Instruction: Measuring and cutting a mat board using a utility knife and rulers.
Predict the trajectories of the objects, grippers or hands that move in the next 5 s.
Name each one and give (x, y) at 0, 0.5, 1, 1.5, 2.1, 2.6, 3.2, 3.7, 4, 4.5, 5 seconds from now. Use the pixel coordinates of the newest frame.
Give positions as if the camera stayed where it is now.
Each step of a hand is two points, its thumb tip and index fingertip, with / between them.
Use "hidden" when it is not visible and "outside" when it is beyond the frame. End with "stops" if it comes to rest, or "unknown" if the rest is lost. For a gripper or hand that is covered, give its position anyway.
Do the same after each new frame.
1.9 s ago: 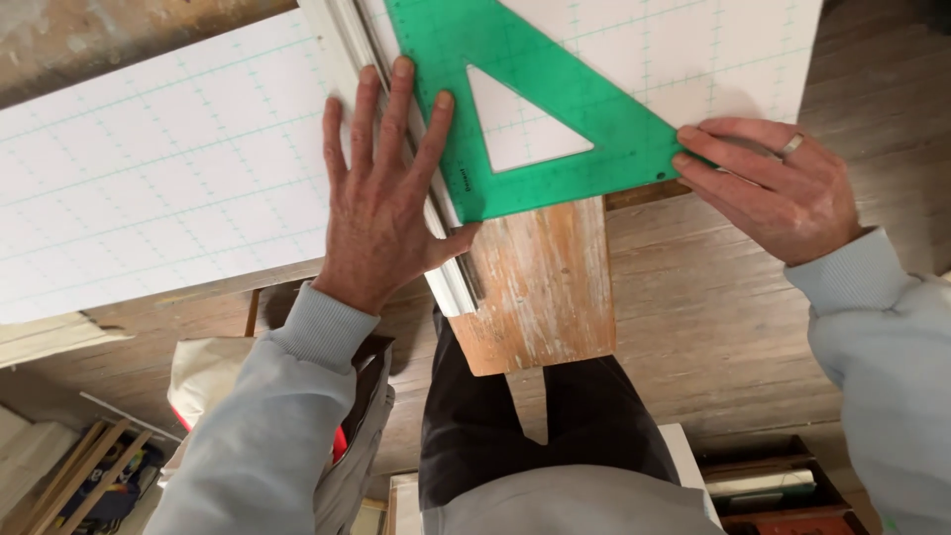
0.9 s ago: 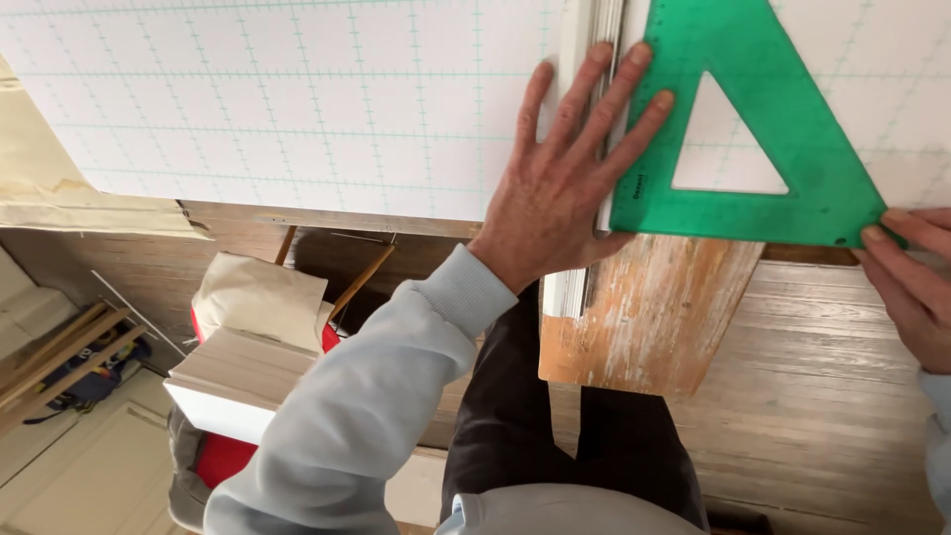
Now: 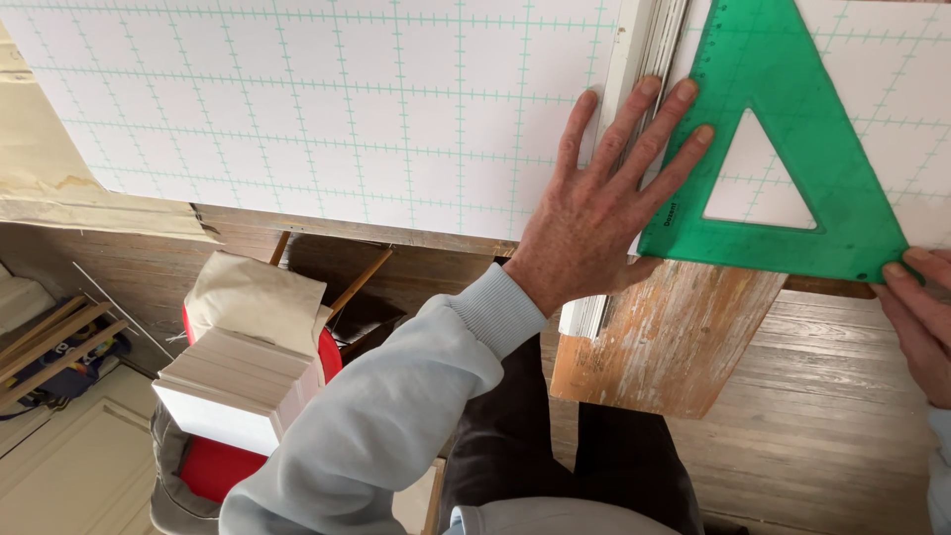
green triangular set square: (791, 116) (789, 115) (788, 118) (793, 122) (799, 120) (795, 120) (792, 126) (803, 119) (815, 122) stops
metal straightedge ruler: (627, 134) (627, 134) (627, 134) (627, 134) (655, 123) (663, 124) (672, 123) (681, 111) (684, 100) stops
left hand: (664, 262)/(710, 126) (664, 271)/(714, 127) (666, 265)/(717, 129) (673, 267)/(723, 131) (650, 259)/(726, 110) (654, 251)/(707, 71) (651, 264)/(705, 72) stops
right hand: (887, 291)/(893, 268) (885, 287)/(895, 268) (879, 290)/(895, 270) (732, 273)/(789, 169) (720, 264)/(779, 132) (722, 263)/(788, 127) (720, 266)/(786, 131) (723, 268)/(809, 125) (731, 274)/(828, 127) (736, 274)/(835, 129) (735, 274)/(827, 133)

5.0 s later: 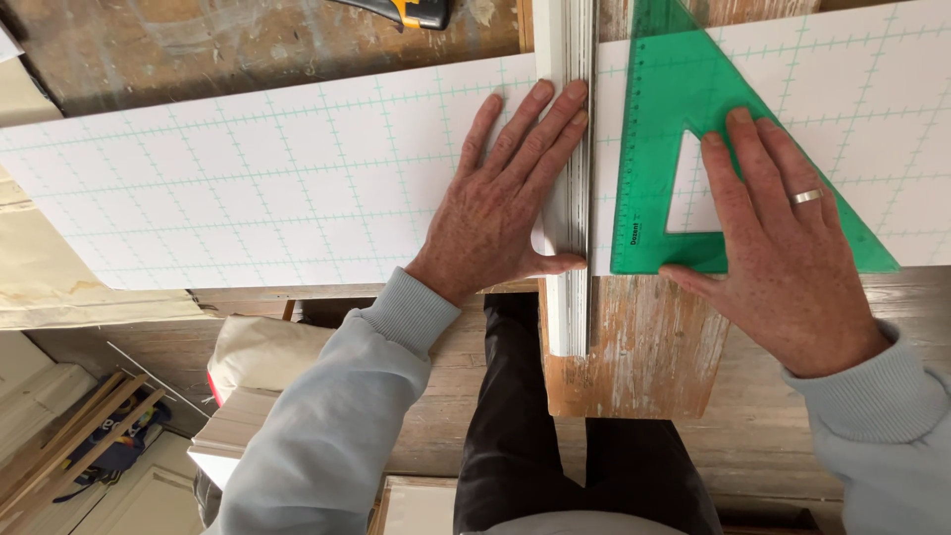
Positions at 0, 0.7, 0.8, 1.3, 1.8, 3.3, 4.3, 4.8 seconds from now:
green triangular set square: (716, 131) (714, 129) (715, 127) (745, 121) (789, 114) stops
yellow and black utility knife: (395, 10) (395, 10) (395, 10) (395, 10) (395, 10) (634, 163) (638, 201) (624, 344)
left hand: (584, 281)/(582, 113) (585, 281)/(580, 112) (584, 280)/(578, 113) (567, 268)/(556, 109) (585, 228)/(572, 127) (591, 267)/(584, 116) (591, 261)/(587, 116) (596, 259)/(586, 94)
right hand: (672, 280)/(713, 143) (667, 279)/(711, 143) (667, 279)/(710, 142) (695, 272)/(746, 132) (350, 63)/outside (617, 218)/(661, 151) (621, 254)/(660, 194) (612, 371)/(640, 333)

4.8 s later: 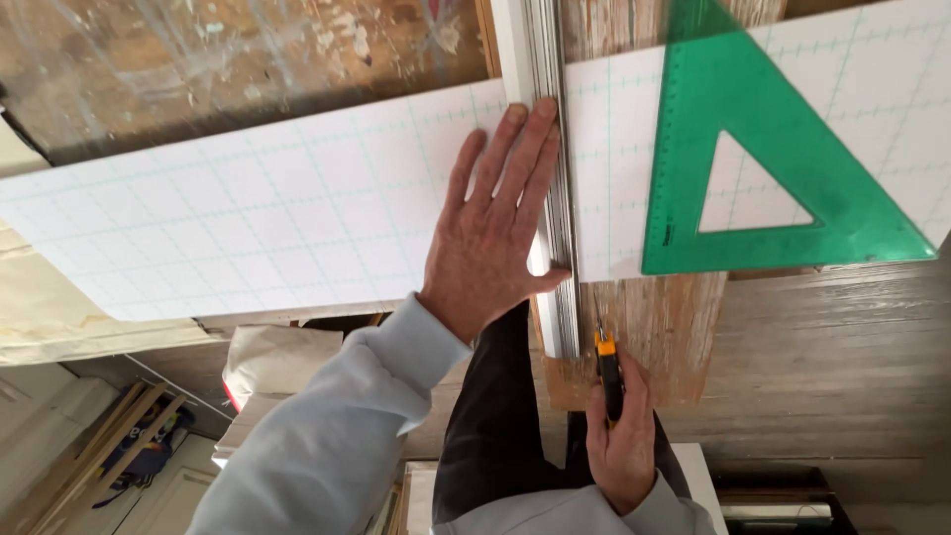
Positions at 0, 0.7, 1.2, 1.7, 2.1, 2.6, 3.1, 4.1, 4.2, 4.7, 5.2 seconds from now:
yellow and black utility knife: (608, 364) (596, 363) (619, 372) (639, 373) (602, 362) (605, 360) (603, 366) (607, 364) (606, 364) (608, 366) (620, 373)
right hand: (598, 390)/(624, 351) (586, 389)/(609, 345) (607, 389)/(632, 349) (611, 371)/(637, 351) (569, 357)/(594, 329) (568, 356)/(592, 336) (569, 355)/(591, 336) (573, 356)/(591, 338) (573, 355)/(591, 338) (572, 357)/(593, 337) (590, 375)/(627, 338)

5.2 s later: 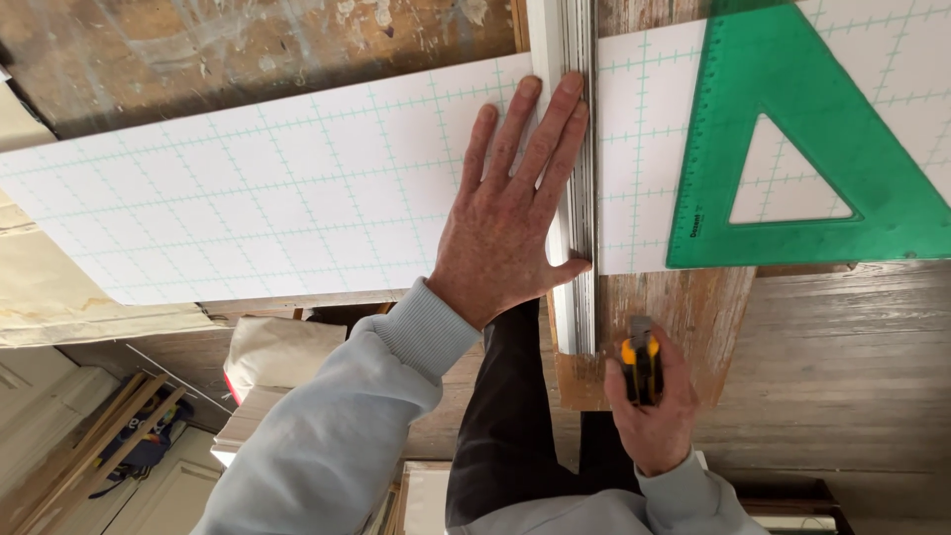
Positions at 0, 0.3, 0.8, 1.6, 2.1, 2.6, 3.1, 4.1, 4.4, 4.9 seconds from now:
yellow and black utility knife: (640, 361) (636, 355) (611, 349) (623, 339) (622, 337) (619, 339) (618, 339) (638, 244) (633, 152) (623, 139)
left hand: (595, 276)/(582, 111) (596, 277)/(581, 114) (600, 273)/(580, 108) (601, 259)/(592, 86) (602, 261)/(592, 87) (603, 265)/(591, 89) (602, 260)/(593, 89) (602, 264)/(588, 93) (594, 254)/(589, 95) (592, 248)/(588, 91)
right hand: (610, 363)/(649, 326) (609, 354)/(645, 314) (598, 360)/(626, 314) (609, 349)/(634, 304) (609, 349)/(634, 303) (607, 350)/(632, 304) (607, 350)/(629, 304) (625, 270)/(658, 209) (622, 179)/(652, 114) (611, 170)/(639, 105)

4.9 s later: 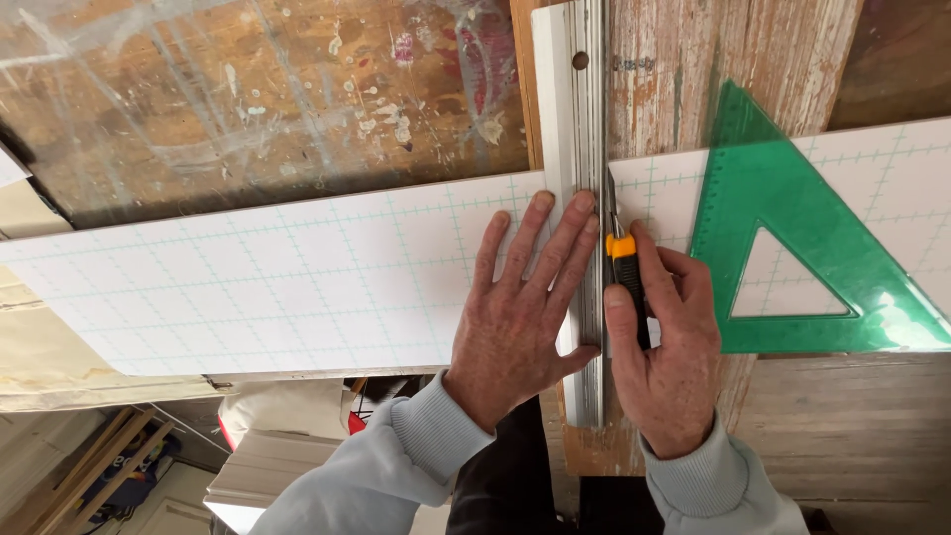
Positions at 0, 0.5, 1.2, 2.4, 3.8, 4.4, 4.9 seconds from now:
green triangular set square: (799, 227) (799, 227) (815, 257) (726, 262) (816, 261) (790, 261) (773, 262)
yellow and black utility knife: (624, 265) (681, 362) (841, 292) (741, 378) (738, 379) (741, 385) (882, 383)
left hand: (595, 358)/(590, 220) (598, 364)/(585, 221) (599, 361)/(585, 205) (600, 344)/(630, 213) (616, 356)/(655, 212) (609, 351)/(642, 211) (603, 351)/(639, 218)
right hand: (613, 293)/(639, 233) (674, 387)/(695, 340) (748, 309)/(849, 251) (703, 373)/(723, 325) (744, 366)/(744, 346) (749, 375)/(750, 355) (896, 374)/(873, 346)

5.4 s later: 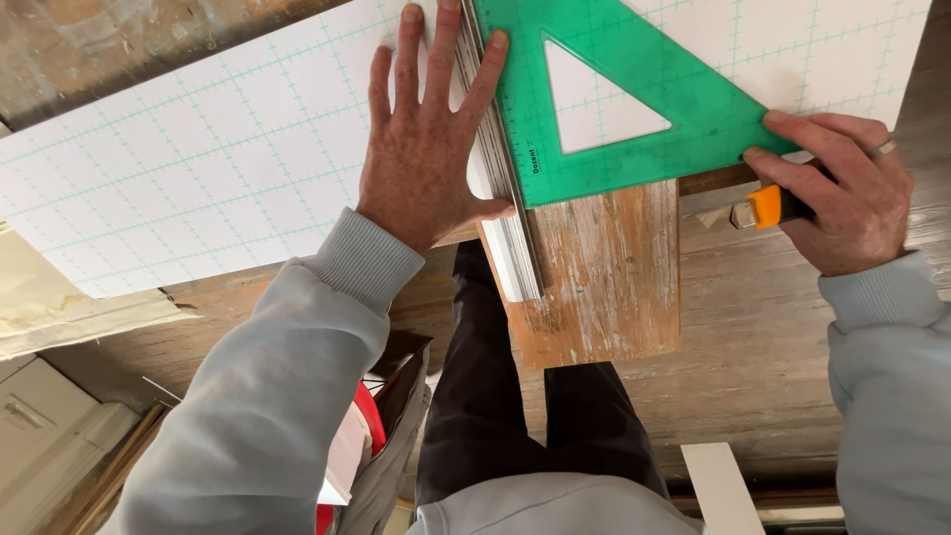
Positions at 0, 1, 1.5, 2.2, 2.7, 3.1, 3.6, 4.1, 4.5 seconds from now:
green triangular set square: (603, 45) (587, 44) (586, 43) (589, 53) (587, 57) (583, 57) (579, 50) (625, 32) (625, 36)
yellow and black utility knife: (774, 205) (769, 202) (772, 196) (782, 201) (742, 190) (709, 207) (598, 180) (674, 144) (670, 104)
left hand: (513, 207)/(500, 37) (507, 206)/(484, 33) (508, 211)/(484, 36) (509, 213)/(483, 46) (506, 216)/(480, 50) (507, 217)/(478, 48) (500, 224)/(472, 52) (504, 228)/(448, 50) (502, 231)/(449, 49)
right hand: (765, 172)/(754, 152) (754, 165)/(746, 152) (749, 167)/(740, 150) (750, 175)/(752, 156) (705, 194)/(737, 177) (687, 200)/(696, 179) (567, 203)/(596, 119) (629, 170)/(674, 80) (621, 139)/(645, 98)

